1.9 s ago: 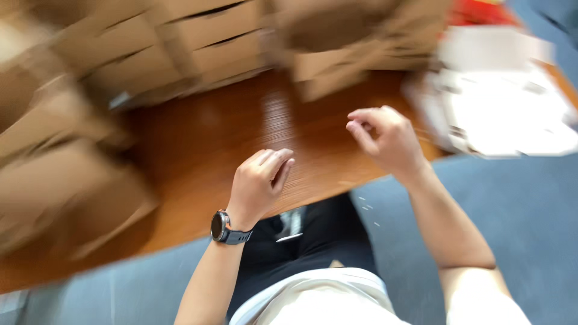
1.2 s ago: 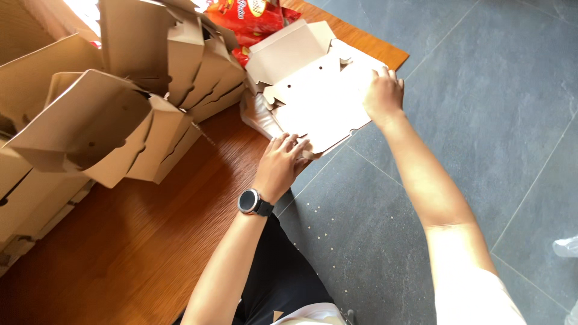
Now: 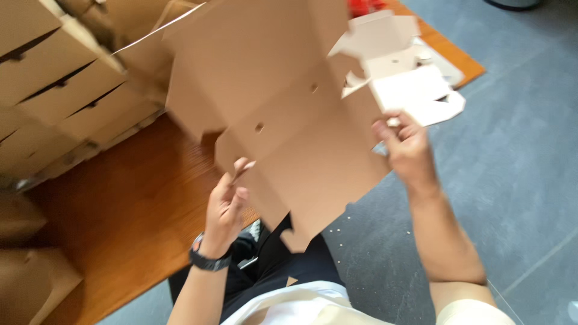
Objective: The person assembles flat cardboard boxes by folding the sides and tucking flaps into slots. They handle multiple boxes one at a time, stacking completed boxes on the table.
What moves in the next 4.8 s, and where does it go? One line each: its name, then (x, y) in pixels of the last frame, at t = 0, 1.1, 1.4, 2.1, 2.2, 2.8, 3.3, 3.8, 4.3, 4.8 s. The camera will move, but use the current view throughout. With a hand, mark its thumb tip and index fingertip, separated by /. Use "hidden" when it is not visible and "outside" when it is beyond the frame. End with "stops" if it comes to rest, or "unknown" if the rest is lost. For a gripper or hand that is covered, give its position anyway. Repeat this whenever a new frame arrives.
brown cardboard box with lid: (284, 122) (134, 217) (141, 218) (128, 229) (129, 229) (126, 226) (127, 223) (131, 222) (134, 215) (159, 238)
left hand: (245, 188)/(247, 159) (203, 188)/(203, 191) (192, 197)/(190, 197) (195, 204)/(192, 196) (195, 204)/(193, 194) (198, 206)/(192, 195) (202, 197)/(198, 189) (202, 191)/(198, 189) (198, 176)/(199, 173) (203, 179)/(206, 177)
right hand: (378, 125)/(381, 117) (215, 219)/(211, 196) (238, 218)/(234, 194) (202, 190)/(199, 190) (201, 190)/(199, 191) (197, 193)/(194, 190) (200, 184)/(202, 186) (198, 186)/(202, 186) (206, 173)/(208, 172) (208, 175)/(213, 175)

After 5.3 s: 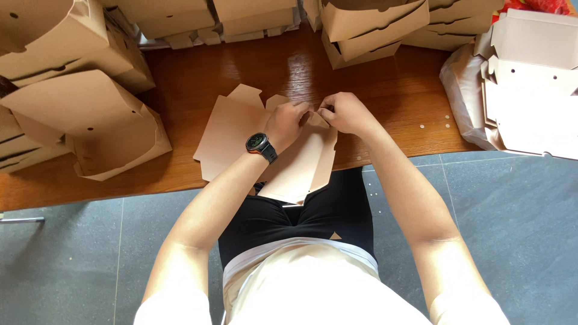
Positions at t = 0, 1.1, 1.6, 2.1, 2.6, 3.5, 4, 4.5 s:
brown cardboard box with lid: (269, 146) (293, 170) (292, 168) (282, 160) (289, 168) (287, 141) (283, 147) (287, 156)
left hand: (307, 113)/(308, 114) (314, 115)/(311, 115) (300, 118)/(305, 116) (291, 114)/(288, 118) (299, 112)/(300, 112) (338, 146)/(332, 151) (328, 140)/(327, 142) (331, 141)/(331, 140)
right hand: (321, 112)/(321, 115) (329, 112)/(325, 112) (323, 104)/(321, 105) (319, 105)/(319, 105) (313, 110)/(316, 108) (368, 133)/(368, 143) (349, 139)/(348, 146) (343, 137)/(344, 144)

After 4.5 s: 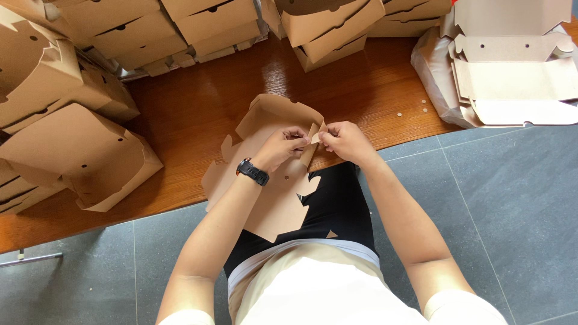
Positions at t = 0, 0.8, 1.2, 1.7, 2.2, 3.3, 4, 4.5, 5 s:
brown cardboard box with lid: (268, 162) (268, 166) (267, 167) (259, 156) (259, 154) (286, 155) (294, 127) (295, 132) (293, 131)
left hand: (309, 142)/(309, 142) (313, 138)/(316, 135) (313, 135)/(316, 128) (314, 134)/(311, 138) (304, 127)/(302, 127) (314, 125)/(313, 126) (321, 123)/(324, 115) (325, 130)/(326, 124) (326, 131)/(328, 131)
right hand: (319, 136)/(321, 143) (320, 134)/(323, 144) (314, 133)/(319, 145) (313, 144)/(318, 147) (309, 172)/(316, 171) (330, 138)/(330, 135) (341, 136)/(341, 132) stops

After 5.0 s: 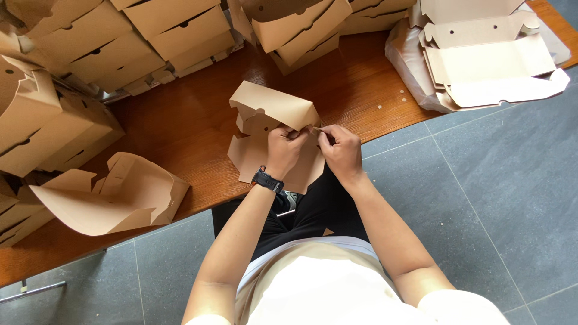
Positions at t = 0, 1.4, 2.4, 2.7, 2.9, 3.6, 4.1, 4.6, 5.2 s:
brown cardboard box with lid: (275, 134) (277, 111) (263, 116) (253, 114) (255, 109) (238, 125) stops
left hand: (308, 130)/(310, 129) (313, 134)/(313, 130) (256, 159)/(262, 155) (293, 160)/(282, 152) (276, 159)/(271, 163) (262, 151)/(266, 154) (260, 148)/(268, 145) (270, 145)/(272, 140) (270, 143)/(273, 141)
right hand: (322, 133)/(320, 133) (318, 146)/(312, 140) (316, 143)/(313, 130) (299, 157)/(298, 154) (300, 136)/(302, 137) (281, 146)/(281, 154) (278, 144)/(276, 149) (274, 150)/(277, 160) (275, 148)/(281, 153)

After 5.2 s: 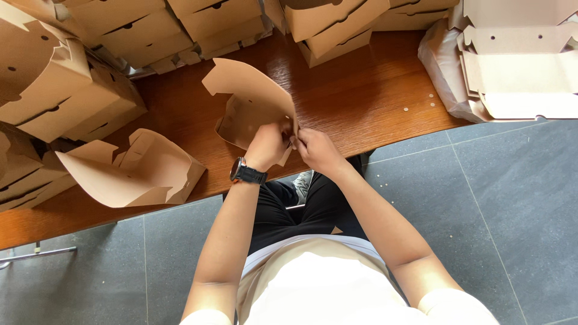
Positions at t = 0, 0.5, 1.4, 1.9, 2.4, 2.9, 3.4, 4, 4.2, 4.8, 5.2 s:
brown cardboard box with lid: (256, 110) (256, 107) (286, 139) (286, 142) (283, 145) (283, 148) (282, 147) (289, 148) (290, 149) (293, 130) (284, 138)
left hand: (290, 135)/(293, 133) (294, 148)/(292, 144) (297, 91)/(298, 97) (297, 103)/(298, 105) (305, 102)/(302, 104) (304, 104)/(297, 109) (295, 94)/(292, 96) (293, 89)/(292, 91) (296, 90)/(296, 91) (218, 117)/(229, 100) (224, 129)/(246, 112)
right hand: (295, 141)/(300, 146) (311, 142)/(308, 135) (317, 105)/(319, 98) (314, 104)/(311, 99) (314, 103)/(313, 107) (317, 125)/(318, 129) (312, 135)/(309, 109) (311, 124)/(314, 114) (313, 126)/(315, 111) (324, 108)/(326, 102) (312, 108)/(313, 101)

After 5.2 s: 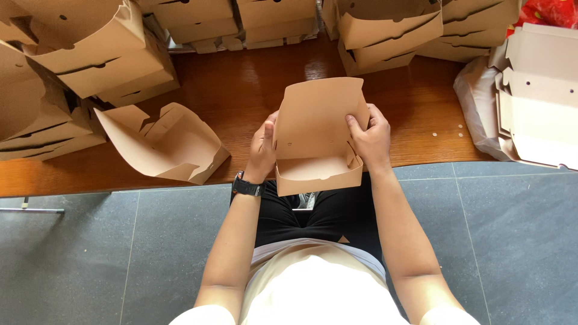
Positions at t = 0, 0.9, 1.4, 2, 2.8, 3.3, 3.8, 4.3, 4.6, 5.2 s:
brown cardboard box with lid: (319, 140) (319, 160) (321, 163) (315, 164) (309, 160) (309, 137) (288, 127) (171, 125) (170, 124) (152, 110)
brown cardboard box with lid: (165, 144) (165, 144) (165, 144) (165, 144) (165, 144) (165, 144) (158, 145) (175, 171) (180, 174) (172, 161)
left hand: (267, 120)/(288, 107) (292, 132)/(298, 127) (291, 136)/(293, 141) (279, 147)/(286, 134) (284, 132)/(264, 105) (262, 140)/(253, 111) (137, 168)/(107, 164) (108, 154)/(115, 148) (110, 147)/(112, 137) (79, 162)/(70, 142)
right hand: (350, 117)/(353, 110) (296, 126)/(290, 107) (289, 137)/(298, 134) (284, 127)/(293, 130) (270, 110)/(259, 106) (321, 183)/(310, 181) (313, 164)/(300, 162) (219, 153)/(206, 152) (222, 156)/(211, 158) (199, 147)/(180, 146)

